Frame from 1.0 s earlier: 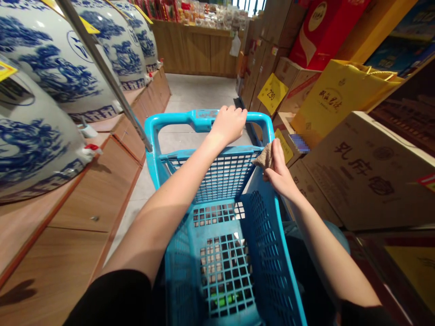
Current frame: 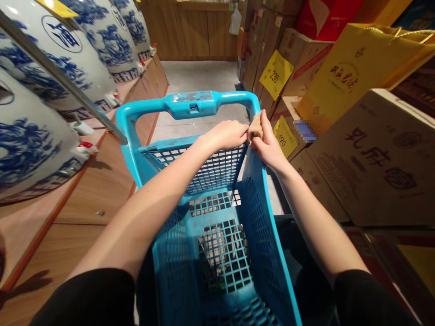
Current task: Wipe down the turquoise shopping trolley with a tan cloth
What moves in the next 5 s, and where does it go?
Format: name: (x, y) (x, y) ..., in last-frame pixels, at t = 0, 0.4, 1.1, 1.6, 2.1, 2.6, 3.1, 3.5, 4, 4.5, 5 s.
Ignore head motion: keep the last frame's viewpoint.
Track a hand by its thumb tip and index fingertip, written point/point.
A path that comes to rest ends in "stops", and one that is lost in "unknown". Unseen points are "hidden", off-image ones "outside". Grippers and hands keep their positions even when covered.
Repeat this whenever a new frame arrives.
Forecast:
tan cloth: (255, 129) (254, 136) (248, 147) (251, 145) (259, 126) (256, 140) (255, 133) (257, 143) (258, 156) (256, 152) (254, 134)
left hand: (248, 134)/(245, 136) (247, 133)/(243, 133) (239, 127)/(235, 128) (243, 132)/(237, 132) (250, 137)/(247, 141) (248, 141)/(239, 142) (240, 132)/(233, 143) stops
right hand: (249, 138)/(259, 107) (246, 147)/(257, 114) (243, 160)/(252, 128) (247, 161)/(256, 128) (253, 133)/(262, 104) (251, 158)/(257, 118) (251, 143)/(243, 129) (253, 151)/(247, 140) (255, 172)/(247, 143) (252, 162)/(255, 129) (250, 138)/(257, 106)

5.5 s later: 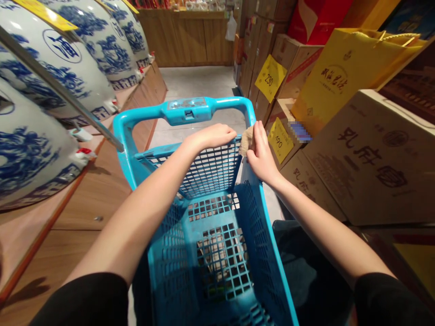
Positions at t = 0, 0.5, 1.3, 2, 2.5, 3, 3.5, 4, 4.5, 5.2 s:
tan cloth: (247, 141) (251, 150) (247, 137) (251, 144) (250, 143) (251, 143) (253, 146) (257, 160) (252, 149) (256, 152)
right hand: (247, 150)/(252, 119) (245, 161)/(251, 126) (243, 151)/(248, 114) (251, 162)/(246, 120) (244, 160)/(243, 119) (247, 157)/(244, 117) (246, 155)/(248, 115) (247, 136)/(243, 133) (242, 154)/(240, 157) (249, 138)/(248, 126)

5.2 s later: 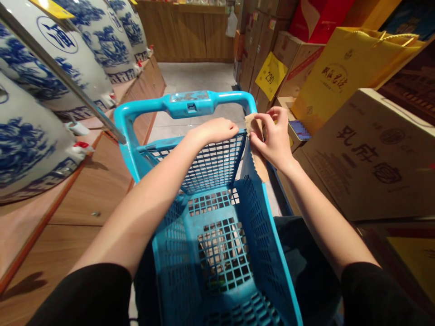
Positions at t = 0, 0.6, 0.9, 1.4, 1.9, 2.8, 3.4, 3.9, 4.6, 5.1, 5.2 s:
turquoise shopping trolley: (210, 201) (210, 201) (211, 201) (210, 201) (209, 200) (211, 200) (210, 201) (211, 201) (212, 208) (216, 212) (218, 211)
tan cloth: (257, 148) (253, 135) (256, 144) (255, 137) (251, 131) (259, 173) (257, 187) (258, 173) (262, 204) (268, 204) (268, 199)
left hand: (236, 130)/(230, 141) (236, 129)/(230, 141) (235, 130)/(229, 140) (235, 131)/(230, 142) (237, 130)/(231, 140) (237, 129)/(230, 140) (236, 131)/(230, 143) (235, 126)/(229, 132) (233, 160)/(241, 152) (238, 166)/(244, 159) (240, 167)/(247, 159)
right hand: (250, 134)/(250, 122) (248, 153)/(251, 125) (246, 160)/(258, 127) (247, 163)/(257, 130) (251, 153)/(242, 125) (249, 179)/(258, 185) (248, 192)/(259, 195) (251, 172)/(250, 178) (257, 201)/(253, 202) (267, 208)/(268, 209) (267, 204)/(265, 204)

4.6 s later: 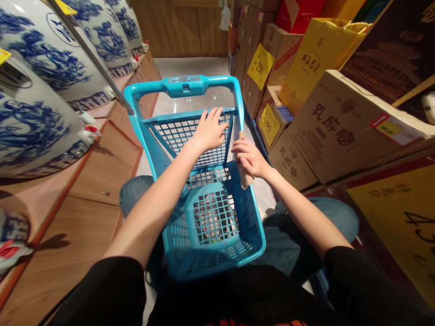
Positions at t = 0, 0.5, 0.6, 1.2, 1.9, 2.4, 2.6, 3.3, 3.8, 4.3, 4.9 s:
turquoise shopping trolley: (205, 177) (209, 179) (210, 178) (214, 175) (211, 176) (208, 178) (205, 178) (207, 176) (207, 179) stops
tan cloth: (244, 165) (247, 163) (248, 160) (248, 150) (246, 152) (244, 149) (246, 150) (245, 137) (248, 143) (249, 154) (250, 154)
left hand: (222, 135)/(229, 130) (226, 140)/(232, 134) (228, 140)/(234, 134) (232, 136)/(237, 131) (231, 137)/(236, 133) (230, 134)/(237, 129) (244, 138)/(250, 130) (251, 147)/(253, 126) (256, 144)/(243, 128) (256, 158)/(251, 130) (258, 156)/(243, 133)
right hand: (238, 161)/(238, 166) (245, 163)/(249, 170) (246, 161)/(247, 167) (250, 150)/(250, 159) (246, 154)/(249, 162) (243, 151)/(233, 137) (257, 142)/(265, 117) (262, 138)/(261, 130) (257, 140)/(256, 134) (257, 140)/(253, 135) (256, 139)/(252, 136)

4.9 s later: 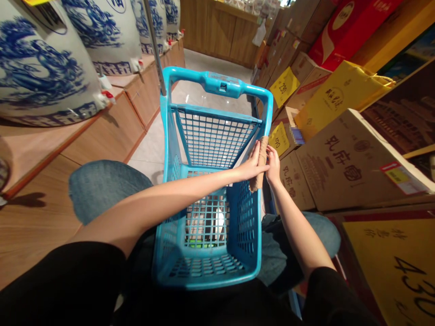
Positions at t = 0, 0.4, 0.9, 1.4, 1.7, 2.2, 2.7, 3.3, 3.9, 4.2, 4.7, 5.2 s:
tan cloth: (260, 164) (261, 160) (262, 146) (261, 152) (263, 147) (261, 151) (262, 152) (261, 130) (262, 155) (264, 134) (259, 165) (264, 125)
left hand: (269, 168)/(258, 142) (266, 148)/(260, 136) (256, 142)/(265, 138) (254, 146)/(264, 138) (255, 148)/(265, 139) (258, 149)/(263, 141) (263, 161)/(263, 141) (244, 155)/(244, 158) (256, 150)/(265, 146) (248, 145)/(266, 133) (256, 156)/(270, 152) (248, 146)/(267, 130)
right hand: (270, 151)/(265, 147) (290, 151)/(281, 150) (270, 156)/(267, 140) (274, 155)/(265, 142) (271, 155)/(263, 140) (258, 160)/(260, 141) (270, 153)/(273, 137) (254, 136)/(274, 118) (252, 161)/(263, 142) (255, 134)/(259, 124) (254, 168)/(258, 153) (255, 129)/(264, 118)

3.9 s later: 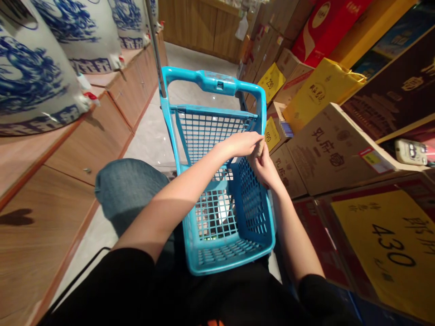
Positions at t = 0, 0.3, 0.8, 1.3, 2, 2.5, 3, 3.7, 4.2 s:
tan cloth: (259, 149) (259, 130) (257, 159) (259, 121) (258, 146) (258, 162) (258, 151) (257, 170) (258, 147)
left hand: (254, 145)/(262, 141) (246, 141)/(262, 129) (254, 151)/(266, 146) (246, 142)/(262, 126) (247, 142)/(257, 135) (248, 143)/(258, 134) (249, 145)/(262, 135) (247, 148)/(264, 140) (250, 143)/(263, 131)
right hand: (251, 156)/(259, 137) (251, 130)/(254, 120) (253, 162)/(255, 148) (251, 126)/(258, 115) (251, 137)/(255, 121) (253, 160)/(259, 143) (251, 150)/(257, 129) (253, 173)/(258, 157) (250, 139)/(254, 127)

